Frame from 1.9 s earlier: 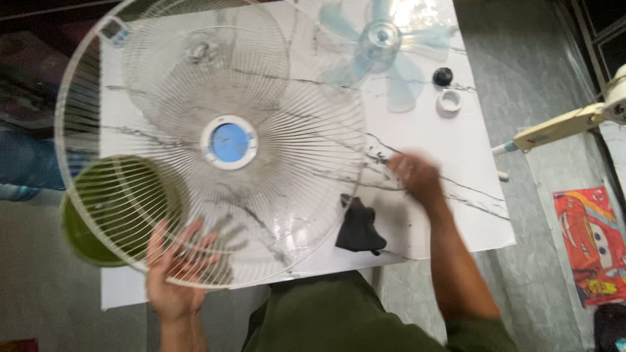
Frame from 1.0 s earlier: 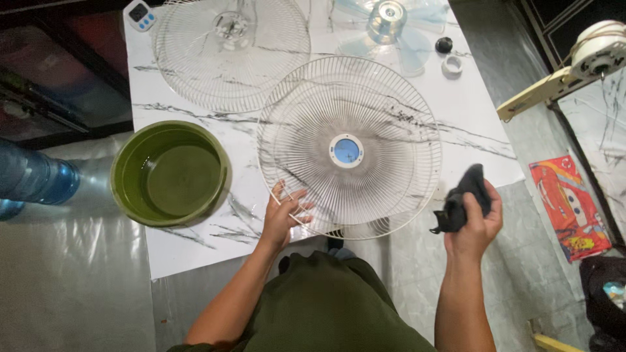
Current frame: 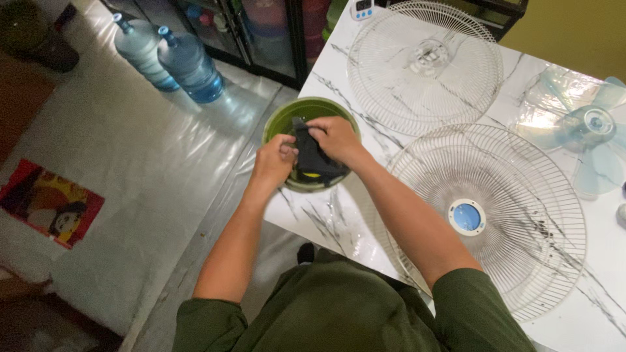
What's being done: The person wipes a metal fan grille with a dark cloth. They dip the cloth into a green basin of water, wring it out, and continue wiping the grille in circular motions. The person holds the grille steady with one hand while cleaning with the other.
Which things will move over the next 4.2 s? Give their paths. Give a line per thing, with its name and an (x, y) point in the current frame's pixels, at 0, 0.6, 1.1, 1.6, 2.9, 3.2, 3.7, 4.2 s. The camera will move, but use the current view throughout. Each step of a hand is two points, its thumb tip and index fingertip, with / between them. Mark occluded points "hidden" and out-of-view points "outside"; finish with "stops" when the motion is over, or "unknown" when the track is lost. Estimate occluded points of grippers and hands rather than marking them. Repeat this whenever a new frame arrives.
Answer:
dark cloth: (312, 156) (317, 167) (314, 162) (316, 128) (312, 129) (309, 154) (313, 140) (311, 159)
left hand: (301, 151)/(295, 138) (305, 151)/(308, 146) (304, 163)/(301, 159) (311, 146)/(319, 124) (326, 132)/(320, 127) (325, 116)/(316, 130) (304, 139)/(310, 129) (294, 168)/(297, 155)
right hand: (311, 134)/(309, 126) (321, 160)/(323, 138) (324, 163)/(325, 154) (327, 143)/(329, 125) (301, 156)/(302, 148) (308, 157)/(309, 142) (321, 141)/(322, 134) (320, 157)/(326, 149)

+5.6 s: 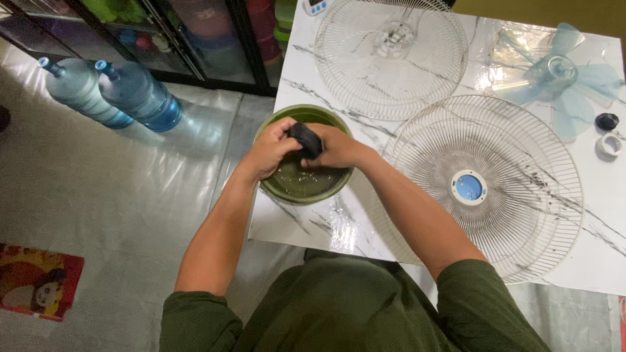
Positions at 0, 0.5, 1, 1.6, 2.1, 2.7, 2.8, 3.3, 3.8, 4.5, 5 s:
dark cloth: (306, 140) (303, 147) (306, 148) (296, 159) (321, 150) (299, 154) (297, 153) (303, 135) (307, 149) (296, 153) (306, 142)
left hand: (300, 144)/(303, 135) (289, 147)/(294, 126) (293, 154)/(302, 125) (286, 155)/(284, 151) (297, 144)/(312, 124) (296, 161)/(290, 156) (299, 161)/(292, 157) (306, 147)/(300, 119) (300, 144)/(300, 139) (303, 162)/(298, 162) (310, 152)/(302, 130)
right hand: (308, 167)/(297, 136) (302, 165)/(294, 147) (302, 156)/(305, 157) (303, 162)/(305, 158) (305, 145)/(306, 151) (307, 154)/(302, 148) (302, 152)/(299, 145) (309, 151)/(311, 146) (302, 170)/(306, 165) (303, 150)/(306, 149) (309, 153)/(308, 141)

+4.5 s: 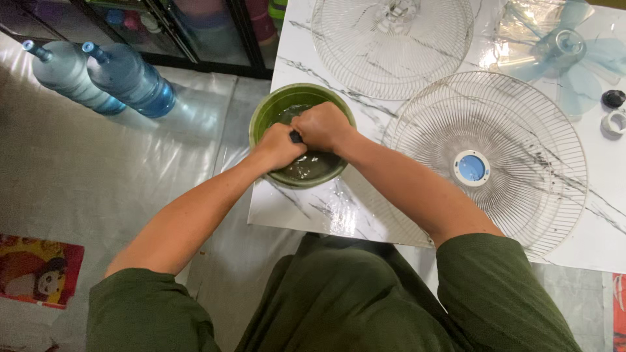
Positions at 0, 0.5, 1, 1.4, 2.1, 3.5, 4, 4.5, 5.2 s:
white wire fan grille with blue hub: (471, 168) (471, 168) (471, 168) (471, 168) (471, 168) (471, 168) (475, 180) stops
dark cloth: (295, 137) (306, 124) (299, 125) (297, 129) (369, 154) (600, 195) (516, 159) (506, 151) (525, 149)
left hand: (303, 146)/(298, 146) (310, 135)/(301, 112) (300, 121)/(296, 122) (292, 105)/(284, 124) (371, 163)/(361, 132) (429, 198)/(405, 172) (412, 197)/(396, 170) (412, 190)/(400, 163) (410, 191)/(399, 164)
right hand: (303, 133)/(306, 132) (309, 137)/(308, 123) (299, 138)/(305, 132) (301, 137)/(307, 136) (384, 162)/(378, 147) (608, 200)/(619, 184) (524, 165)/(528, 149) (508, 162)/(508, 151) (526, 159)/(530, 142)

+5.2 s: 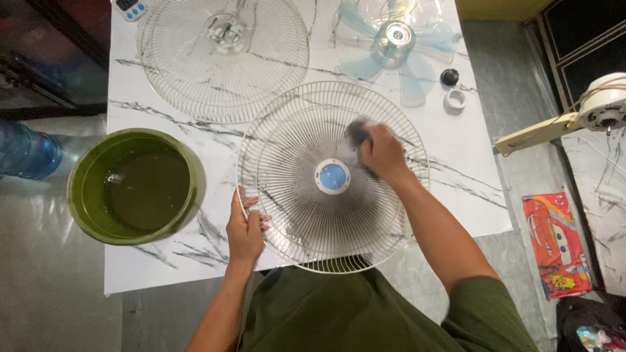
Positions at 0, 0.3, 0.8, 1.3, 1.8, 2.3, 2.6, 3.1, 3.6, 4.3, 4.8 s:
dark cloth: (359, 136) (342, 162) (342, 179) (365, 170) (379, 143) (390, 117) (366, 151) (370, 126) (360, 93) (343, 136) (337, 131)
left hand: (253, 211)/(238, 185) (253, 210)/(237, 185) (254, 212)/(238, 188) (260, 219)/(243, 195) (263, 219)/(246, 197) (264, 217)/(246, 191) (264, 217)/(247, 191) (264, 214)/(246, 188) stops
right hand: (362, 145)/(361, 128) (350, 167)/(344, 154) (359, 177)/(352, 161) (375, 167)/(370, 149) (382, 155)/(377, 136) (388, 137)/(390, 118) (377, 154)/(373, 138) (371, 138)/(368, 122) (362, 113)/(361, 97) (345, 147)/(343, 137) (345, 141)/(337, 125)

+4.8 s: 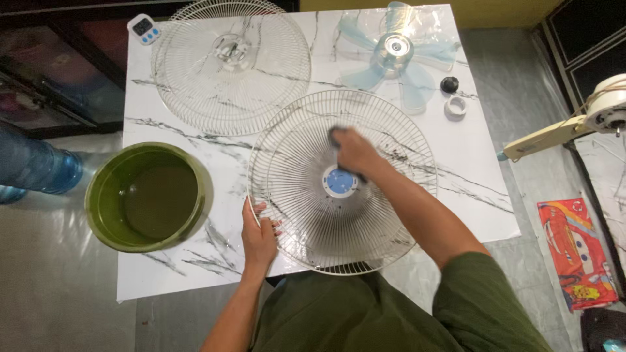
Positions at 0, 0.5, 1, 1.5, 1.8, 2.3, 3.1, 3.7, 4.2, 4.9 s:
dark cloth: (337, 139) (355, 166) (363, 166) (373, 169) (383, 149) (361, 164) (371, 164) (351, 202) (373, 167) (366, 161)
left hand: (263, 218)/(249, 194) (268, 221)/(243, 199) (254, 188)/(247, 172) (260, 198)/(249, 171) (260, 208)/(250, 178) (265, 211)/(250, 182) (268, 214)/(251, 185) (266, 216)/(249, 187) (269, 216)/(251, 186) (269, 218)/(251, 191)
right hand: (345, 148)/(338, 133) (364, 176)/(357, 157) (366, 175)/(364, 159) (375, 178)/(373, 161) (382, 159)/(385, 141) (369, 170)/(361, 153) (377, 173)/(372, 165) (359, 202)/(347, 189) (382, 167)/(382, 149) (373, 169)/(369, 153)

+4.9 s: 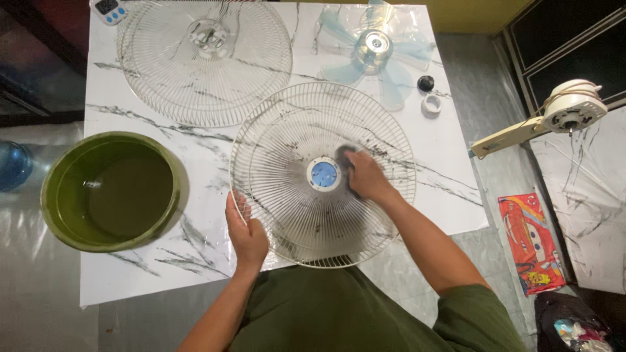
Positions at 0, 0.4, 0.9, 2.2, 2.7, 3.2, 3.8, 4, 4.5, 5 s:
dark cloth: (346, 159) (347, 160) (337, 165) (336, 177) (336, 180) (336, 152) (312, 170) (306, 197) (338, 176) (343, 175)
left hand: (251, 219)/(232, 192) (252, 220)/(233, 193) (255, 223)/(232, 197) (242, 218)/(225, 190) (248, 227)/(226, 199) (259, 230)/(236, 201) (261, 227)/(239, 207) (258, 225)/(238, 206) (247, 229)/(224, 202) (248, 227)/(224, 200)
right hand: (353, 167)/(349, 152) (355, 167)/(349, 152) (343, 169)/(339, 150) (345, 181)/(342, 165) (343, 174)/(339, 162) (340, 169)/(339, 160) (317, 186)/(314, 178) (314, 197)/(308, 186) (348, 174)/(343, 155) (352, 180)/(347, 161)

